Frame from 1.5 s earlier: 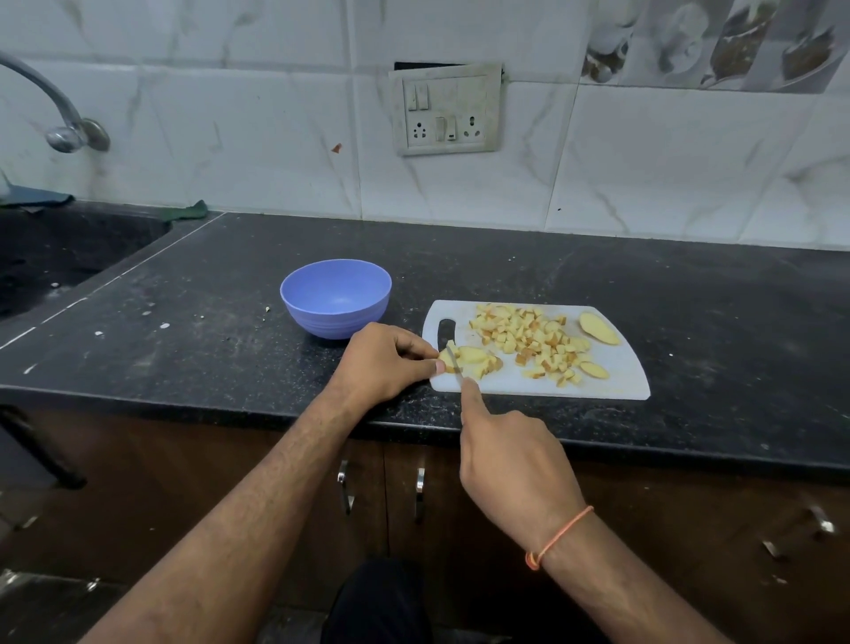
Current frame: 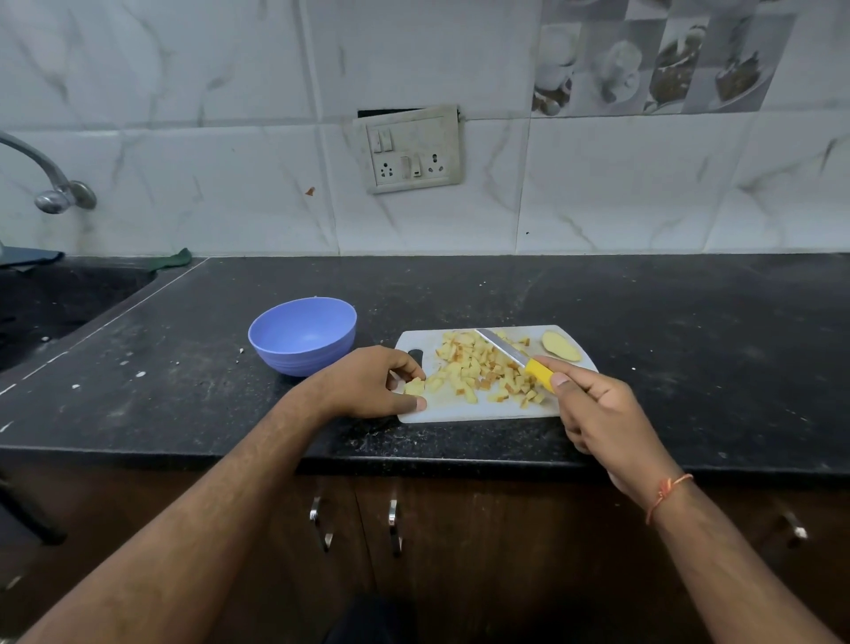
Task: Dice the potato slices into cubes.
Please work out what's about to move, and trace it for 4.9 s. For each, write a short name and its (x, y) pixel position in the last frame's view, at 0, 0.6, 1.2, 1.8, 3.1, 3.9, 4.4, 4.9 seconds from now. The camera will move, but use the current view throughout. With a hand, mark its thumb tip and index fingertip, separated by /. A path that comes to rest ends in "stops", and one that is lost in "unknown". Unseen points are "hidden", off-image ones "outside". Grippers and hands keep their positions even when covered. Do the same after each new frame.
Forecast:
yellow-handled knife: (527, 363) (529, 361) (532, 360) (528, 363) (482, 416) (452, 427) (488, 420) (489, 402)
left hand: (423, 400)/(423, 376) (443, 385)/(452, 360) (425, 358)/(436, 338) (421, 393)/(422, 354) (424, 406)/(427, 392) (430, 403)/(428, 393) (432, 404)/(435, 368) (429, 393)/(430, 385)
right hand: (560, 374)/(542, 352) (562, 373)/(543, 349) (567, 372)/(548, 348) (563, 374)/(544, 350) (496, 440)/(485, 400) (461, 464)/(455, 403) (504, 445)/(490, 400) (505, 429)/(497, 383)

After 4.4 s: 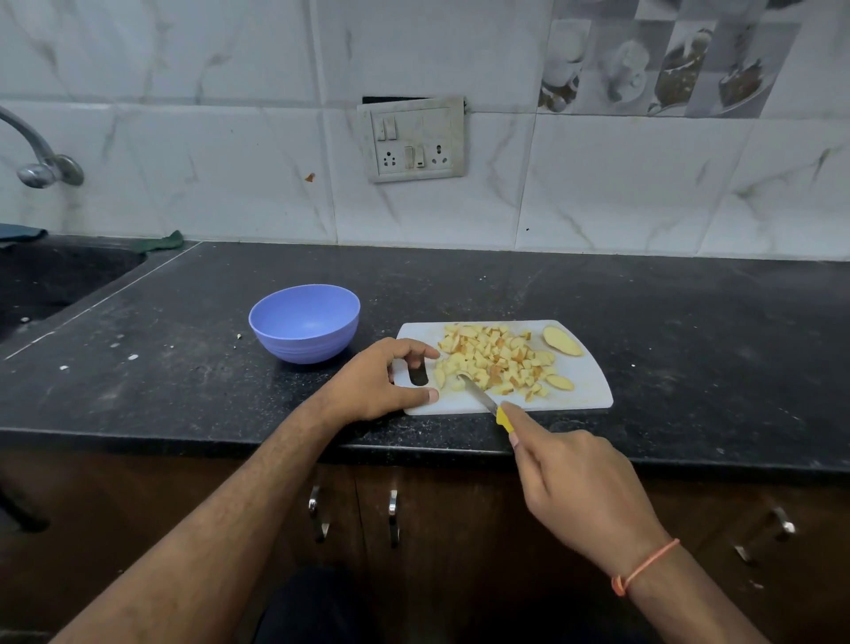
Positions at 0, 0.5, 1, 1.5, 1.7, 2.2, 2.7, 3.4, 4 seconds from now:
yellow-handled knife: (497, 410) (499, 393) (468, 408) (478, 419) (463, 410) (461, 421) (540, 336) (542, 343) (543, 342)
left hand: (437, 394)/(440, 359) (434, 383)/(435, 375) (433, 389)/(431, 371) (432, 391)/(428, 373) (428, 394)/(427, 373) (432, 389)/(423, 368) (441, 386)/(434, 371) (467, 381)/(461, 383) (454, 338)/(458, 338)
right hand: (513, 436)/(499, 391) (515, 419)/(506, 374) (479, 431)/(471, 386) (485, 460)/(476, 409) (471, 437)/(464, 383) (474, 453)/(466, 394) (566, 353)/(549, 325) (570, 355)/(553, 334) (572, 355)/(556, 335)

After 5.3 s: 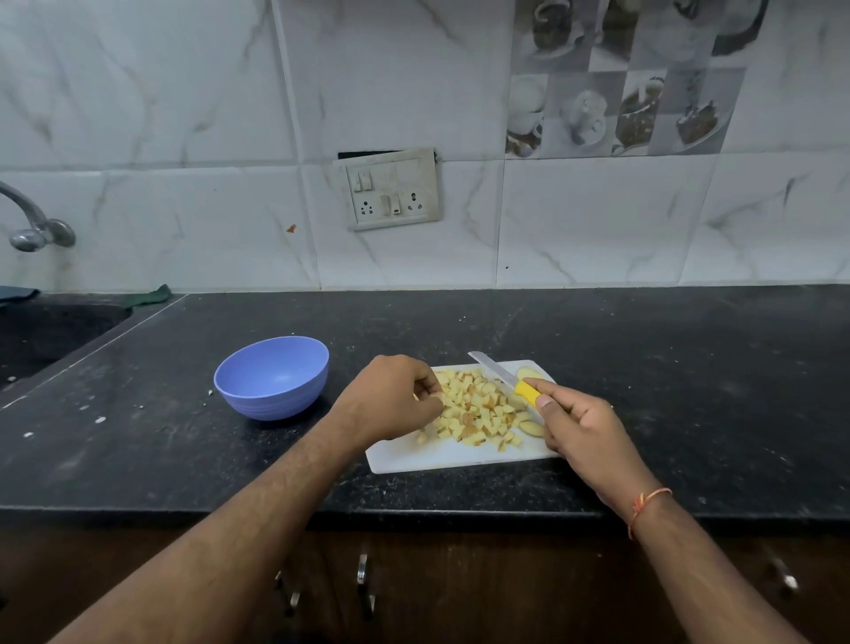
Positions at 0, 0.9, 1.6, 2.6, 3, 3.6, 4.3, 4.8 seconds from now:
yellow-handled knife: (517, 385) (518, 384) (523, 379) (525, 377) (526, 377) (526, 378) (557, 361) (557, 362)
small oval potato slice: (531, 429) (531, 429) (531, 429) (531, 429) (531, 429) (531, 429) (531, 429) (532, 394)
left hand: (436, 397)/(438, 399) (433, 366)/(441, 363) (458, 369)/(469, 365) (452, 378)/(461, 377) (464, 356)/(460, 327) (463, 471)/(481, 460) (522, 418)/(533, 404) (536, 394)/(532, 391)
right hand: (543, 399)/(527, 378) (545, 396)/(531, 376) (554, 390)/(537, 371) (554, 387)/(539, 367) (554, 387)/(540, 366) (554, 388)/(539, 371) (578, 381)/(561, 366) (578, 379)/(562, 363)

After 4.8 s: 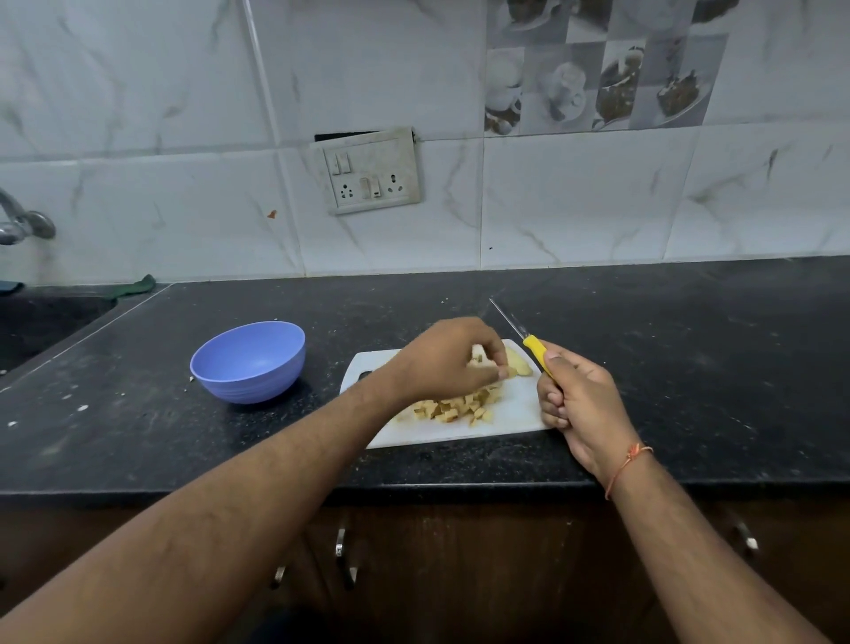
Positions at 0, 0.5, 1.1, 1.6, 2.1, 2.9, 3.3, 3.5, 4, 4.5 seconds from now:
yellow-handled knife: (527, 339) (474, 377) (438, 429) (419, 447) (416, 443) (394, 436) (385, 438) (381, 440) (386, 456) (386, 439)
small oval potato slice: (502, 370) (363, 392) (371, 398) (377, 415) (376, 429) (380, 422) stops
left hand: (505, 370)/(501, 367) (355, 389)/(371, 376) (370, 392)/(381, 381) (377, 425)/(381, 397) (370, 441)/(376, 413) (379, 429)/(373, 411) (378, 429)/(374, 410) stops
right hand: (547, 355)/(533, 340) (499, 396)/(484, 367) (457, 450)/(441, 411) (430, 458)/(426, 449) (421, 451)/(431, 463) (396, 436)/(396, 419) (389, 444)/(393, 454) (388, 446)/(392, 465) (393, 459)/(395, 475) (387, 442)/(390, 449)

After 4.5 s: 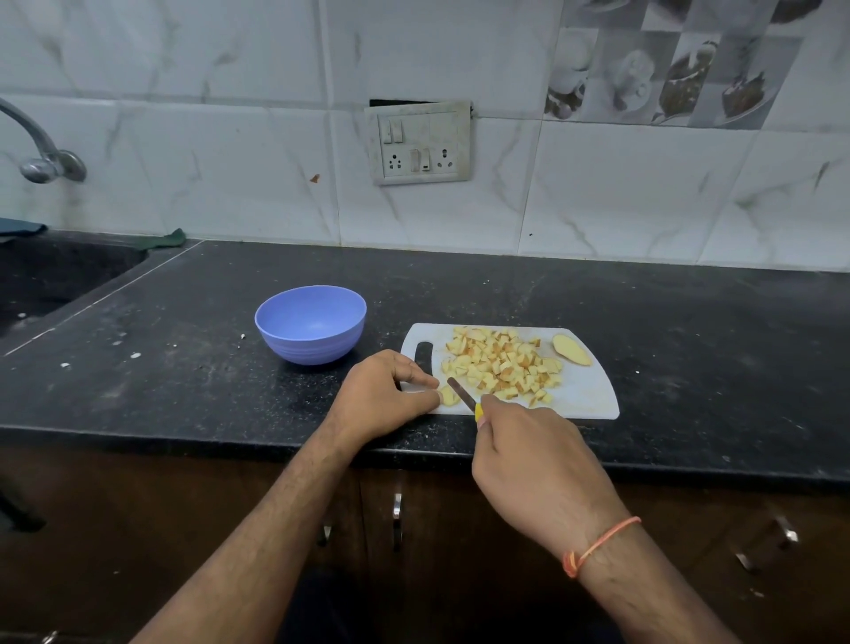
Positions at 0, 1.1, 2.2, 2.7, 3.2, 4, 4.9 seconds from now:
yellow-handled knife: (475, 408) (471, 411) (517, 415) (524, 417) (491, 407) (492, 422) (497, 428)
left hand: (441, 394)/(439, 382) (440, 396)/(447, 364) (466, 387)/(443, 376) (452, 392)/(447, 370) (445, 395)/(441, 379) (448, 393)/(439, 377) (437, 393)/(434, 385)
right hand: (480, 410)/(476, 418) (487, 415)/(468, 397) (532, 416)/(516, 375) (540, 420)/(522, 380) (497, 412)/(489, 374) (501, 433)/(493, 388) (508, 449)/(496, 406)

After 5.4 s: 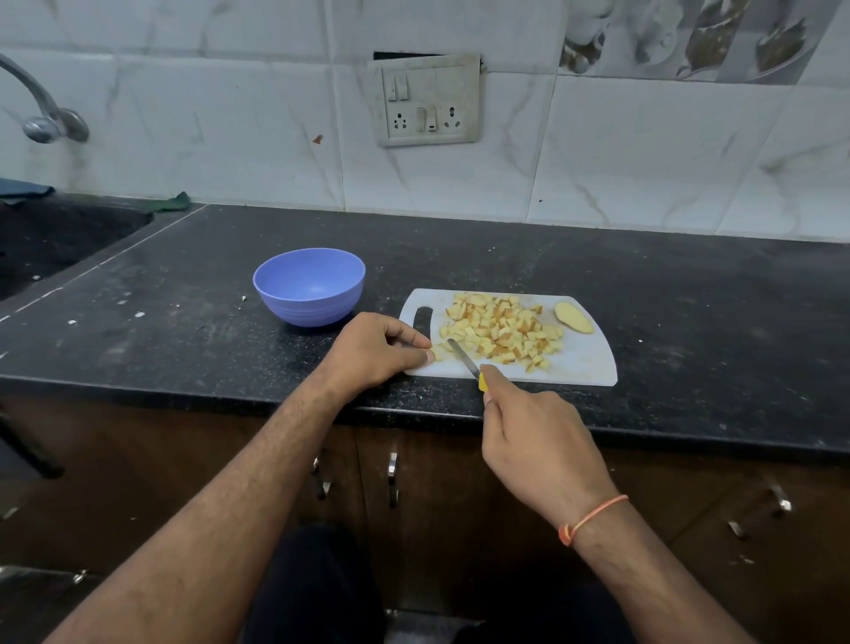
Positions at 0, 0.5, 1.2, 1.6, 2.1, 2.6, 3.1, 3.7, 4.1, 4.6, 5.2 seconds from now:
yellow-handled knife: (478, 374) (473, 375) (549, 292) (573, 287) (579, 286) (579, 286) (583, 285) (593, 281) stops
left hand: (434, 357)/(428, 348) (420, 343)/(432, 337) (423, 347)/(422, 345) (476, 299)/(481, 295) (472, 278)/(489, 254) (472, 298)/(475, 297) (486, 282)/(505, 295) (543, 298)/(542, 299) (557, 333)/(557, 324) (537, 310)/(552, 304) (520, 300)/(520, 298)
right hand: (486, 389)/(479, 355) (484, 392)/(473, 358) (565, 305)/(550, 279) (592, 300)/(577, 279) (596, 298)/(581, 276) (596, 296)/(584, 273) (599, 296)/(586, 276) (607, 295)/(595, 274) stops

